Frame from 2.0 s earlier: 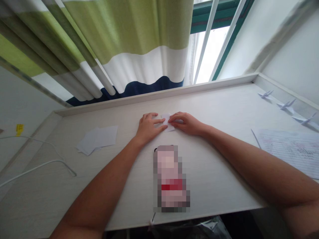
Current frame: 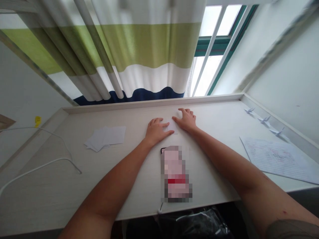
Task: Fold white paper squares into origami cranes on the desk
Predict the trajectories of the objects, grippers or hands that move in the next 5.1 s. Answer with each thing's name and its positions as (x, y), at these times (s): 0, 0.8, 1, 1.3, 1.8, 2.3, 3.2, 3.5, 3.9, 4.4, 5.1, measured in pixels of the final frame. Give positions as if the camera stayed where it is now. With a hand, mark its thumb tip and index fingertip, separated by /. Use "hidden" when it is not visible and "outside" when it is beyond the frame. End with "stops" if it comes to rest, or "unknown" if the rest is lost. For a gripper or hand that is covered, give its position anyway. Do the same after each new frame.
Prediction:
left hand: (173, 131)/(169, 124) (170, 128)/(169, 124) (170, 128)/(169, 124) (172, 128)/(171, 128) (174, 122)/(171, 124) (174, 123)/(170, 127) (176, 126)/(173, 131) (172, 121)/(170, 126) (176, 124)/(171, 128) (176, 123)/(169, 128) (174, 123)/(171, 122)
right hand: (173, 116)/(178, 110) (175, 129)/(175, 123) (176, 127)/(175, 122) (179, 121)/(178, 115) (176, 125)/(178, 130) (175, 125)/(178, 132) (178, 118)/(183, 129) (176, 122)/(178, 121) (171, 130)/(171, 127) (174, 128)/(172, 126) (177, 122)/(175, 121)

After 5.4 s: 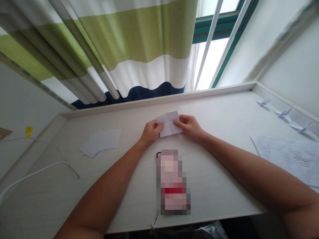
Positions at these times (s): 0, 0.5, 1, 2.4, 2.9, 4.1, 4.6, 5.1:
right hand: (173, 122)/(172, 121) (174, 121)/(173, 119) (177, 122)/(174, 122) (171, 125)/(171, 122) (170, 127)/(170, 126) (170, 124)/(171, 128) (170, 126)/(171, 128) (171, 122)/(173, 129)

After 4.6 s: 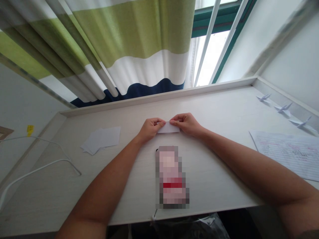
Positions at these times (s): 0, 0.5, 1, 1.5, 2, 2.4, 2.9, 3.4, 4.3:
left hand: (168, 122)/(166, 126) (166, 120)/(164, 124) (164, 117)/(163, 125) (168, 122)/(166, 127) (167, 119)/(160, 130) (166, 117)/(162, 128) (168, 122)/(167, 130) (166, 119)/(166, 125) (168, 123)/(163, 129)
right hand: (168, 122)/(170, 124) (170, 118)/(172, 125) (171, 115)/(175, 125) (169, 121)/(169, 125) (168, 123)/(170, 128) (169, 121)/(170, 126) (170, 118)/(171, 122) stops

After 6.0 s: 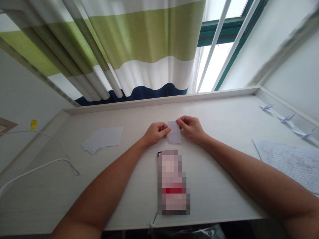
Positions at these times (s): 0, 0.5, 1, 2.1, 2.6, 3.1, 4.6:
white origami paper square: (173, 132) (171, 127) (172, 123) (168, 121) (169, 121) (168, 125) (172, 121)
left hand: (173, 129)/(167, 134) (170, 124)/(165, 129) (172, 125)/(167, 131) (169, 121)/(164, 127) (169, 122)/(164, 129) (172, 126)/(167, 132) (168, 123)/(164, 121)
right hand: (175, 119)/(177, 125) (173, 121)/(176, 129) (176, 118)/(177, 127) (172, 122)/(177, 133) (173, 124)/(175, 120) (169, 130)/(168, 127) (176, 120)/(174, 119)

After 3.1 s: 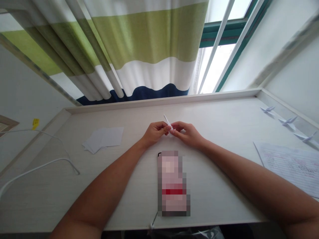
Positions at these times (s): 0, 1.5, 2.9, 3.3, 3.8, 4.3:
left hand: (173, 127)/(168, 132) (169, 123)/(165, 122) (168, 122)/(164, 125) (165, 120)/(163, 125) (164, 120)/(162, 123) (164, 117)/(162, 124)
right hand: (170, 131)/(169, 128) (177, 121)/(175, 120) (175, 122)/(177, 126) (178, 120)/(179, 124) stops

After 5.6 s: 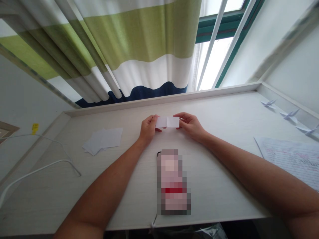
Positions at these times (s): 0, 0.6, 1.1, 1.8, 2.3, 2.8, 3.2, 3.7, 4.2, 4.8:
left hand: (159, 113)/(161, 120) (162, 116)/(163, 122) (167, 122)/(165, 123) (168, 124)/(166, 123) (166, 122)/(164, 122) (161, 123)/(164, 123) (166, 124)/(163, 118) (166, 120)/(166, 128) (168, 126)/(166, 127) (167, 126)/(166, 128)
right hand: (175, 122)/(173, 119) (173, 121)/(172, 123) (173, 120)/(173, 124) (176, 117)/(179, 118) (175, 120)/(175, 120) (178, 118)/(180, 120) (175, 120)/(176, 116) stops

